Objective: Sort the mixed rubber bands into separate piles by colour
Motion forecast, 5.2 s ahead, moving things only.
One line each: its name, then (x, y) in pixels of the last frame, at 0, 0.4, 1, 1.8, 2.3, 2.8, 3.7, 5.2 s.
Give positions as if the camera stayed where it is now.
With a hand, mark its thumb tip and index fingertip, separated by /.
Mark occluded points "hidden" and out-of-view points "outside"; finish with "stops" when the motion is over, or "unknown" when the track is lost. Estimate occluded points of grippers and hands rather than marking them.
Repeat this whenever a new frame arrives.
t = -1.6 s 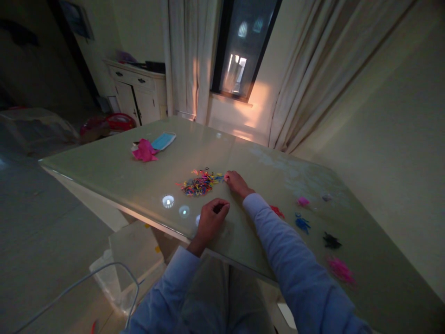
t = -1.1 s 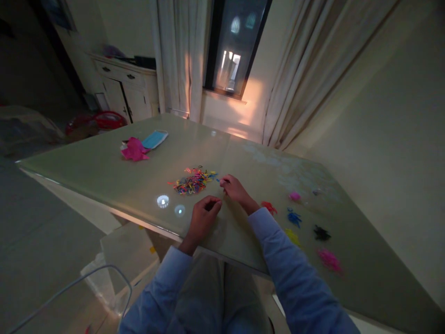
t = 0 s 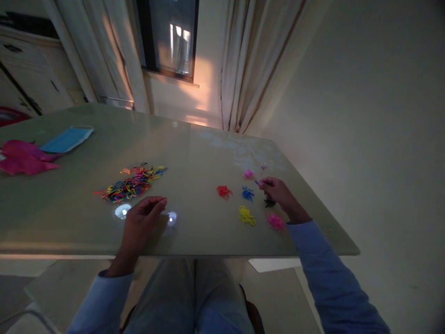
blue rubber band: (257, 182) (252, 191) hidden hidden hidden hidden hidden hidden
left hand: (167, 201)/(164, 202) (166, 200)/(163, 201) (167, 200)/(164, 201) (135, 201)/(137, 198) (120, 198)/(126, 198) unknown
right hand: (255, 183)/(259, 188) (255, 191)/(254, 193) (244, 201)/(242, 204) (202, 218)/(199, 221) (202, 219)/(199, 222) (201, 219)/(199, 222) (202, 218)/(202, 227) (204, 255)/(207, 258)

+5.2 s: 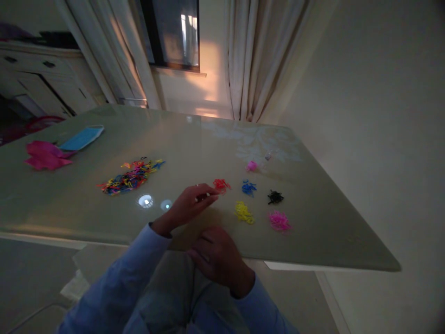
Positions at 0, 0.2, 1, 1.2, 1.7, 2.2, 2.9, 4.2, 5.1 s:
yellow rubber band: hidden hidden hidden hidden (158, 160) (158, 161) (149, 156) (250, 213) hidden
left hand: (218, 198)/(219, 198) (181, 192)/(184, 200) (139, 202)/(146, 213) (137, 201)/(144, 213) (137, 199)/(143, 212) (136, 199)/(143, 212) (135, 199)/(143, 211) (143, 201)/(147, 207) (144, 202)/(149, 210)
right hand: (189, 252)/(195, 255) (189, 250)/(194, 253) (172, 171)/(171, 167) (166, 157)/(162, 157) (160, 157)/(163, 162) (160, 158)/(162, 163) (150, 158)/(151, 160) (255, 214)/(252, 215) (188, 227)/(189, 232)

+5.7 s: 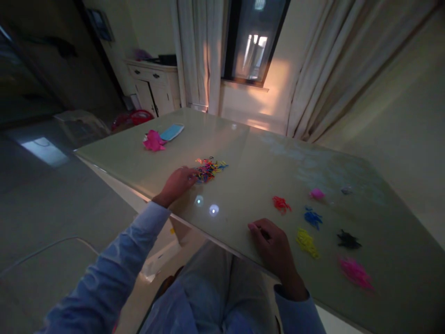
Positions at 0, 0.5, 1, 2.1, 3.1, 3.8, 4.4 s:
red rubber band: hidden (201, 171) (206, 171) (320, 230) (290, 209) hidden hidden
left hand: (197, 178)/(200, 175) (200, 176)/(202, 179) (208, 174)/(206, 176) (317, 231)/(317, 236) (289, 212)/(287, 212) (218, 203)/(223, 203) (216, 202)/(223, 202)
right hand: (252, 224)/(252, 232) (253, 226)/(253, 234) (253, 226)/(252, 235) (251, 234)/(246, 222) (249, 232)/(246, 229) (249, 225)/(249, 234) (223, 171)/(220, 168)

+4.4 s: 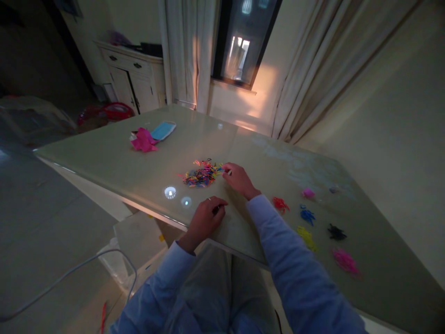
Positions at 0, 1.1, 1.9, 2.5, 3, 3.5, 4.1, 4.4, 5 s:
blue rubber band: hidden (227, 171) (310, 213) (311, 213) hidden hidden hidden hidden hidden
blue rubber band: hidden hidden hidden hidden hidden hidden hidden (204, 173) (243, 172)
left hand: (222, 207)/(228, 206) (221, 206)/(228, 205) (225, 206)/(225, 204) (226, 208)/(223, 205) (225, 208)/(224, 206) (205, 189)/(204, 187) (206, 180)/(209, 183) (207, 173)/(208, 175) (244, 176)/(240, 182)
right hand: (225, 173)/(221, 170) (229, 170)/(227, 173) (318, 216)/(313, 214) (316, 216)/(311, 213) (304, 233)/(298, 232) (263, 233)/(259, 234) stops

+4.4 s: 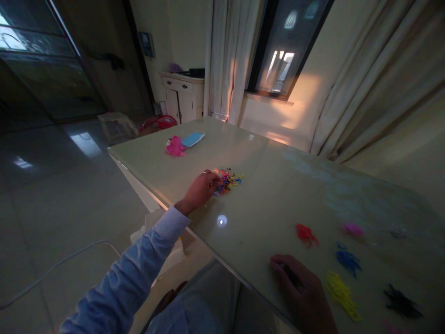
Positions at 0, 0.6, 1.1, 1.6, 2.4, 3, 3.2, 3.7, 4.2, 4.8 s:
blue rubber band: (219, 182) (252, 187) (359, 257) (357, 258) hidden hidden hidden hidden hidden hidden
blue rubber band: hidden hidden hidden hidden hidden hidden hidden (239, 180) (246, 191) (293, 228)
left hand: (221, 182)/(222, 185) (253, 191)/(249, 197) (359, 257)/(350, 258) (351, 252)/(351, 257) (276, 226)/(276, 228) (251, 222)/(255, 224) (250, 222)/(255, 224) (251, 224)/(256, 225) (250, 224)/(256, 225) (251, 221)/(253, 223)
right hand: (275, 264)/(271, 264) (275, 264)/(270, 264) (273, 265)/(266, 262) (268, 263)/(265, 260) (276, 266)/(270, 263) (269, 221)/(267, 217) (253, 194)/(250, 192) (243, 182)/(240, 186) (248, 193)/(250, 196) (302, 233)/(299, 232)

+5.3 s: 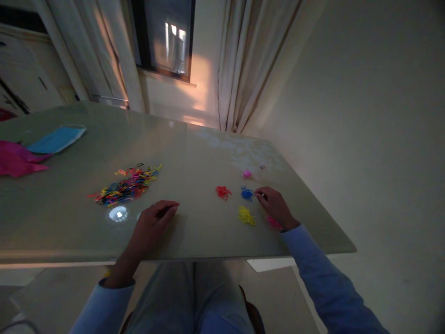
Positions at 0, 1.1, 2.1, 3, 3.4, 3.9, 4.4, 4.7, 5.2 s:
blue rubber band: hidden hidden hidden hidden (129, 187) (178, 202) (232, 198) (252, 190) (249, 191)
left hand: (177, 207)/(178, 206) (175, 206)/(178, 206) (126, 187)/(130, 179) (132, 193)/(138, 192) (131, 191)/(134, 189) (180, 206)/(175, 202) (234, 201)/(230, 200) (251, 191)/(250, 192) (247, 191)/(247, 191)
right hand: (257, 194)/(254, 195) (212, 227)/(208, 227) (210, 225)/(207, 226) (210, 225)/(207, 226) (210, 225)/(208, 226) (211, 225)/(207, 226) (211, 226)/(205, 226) stops

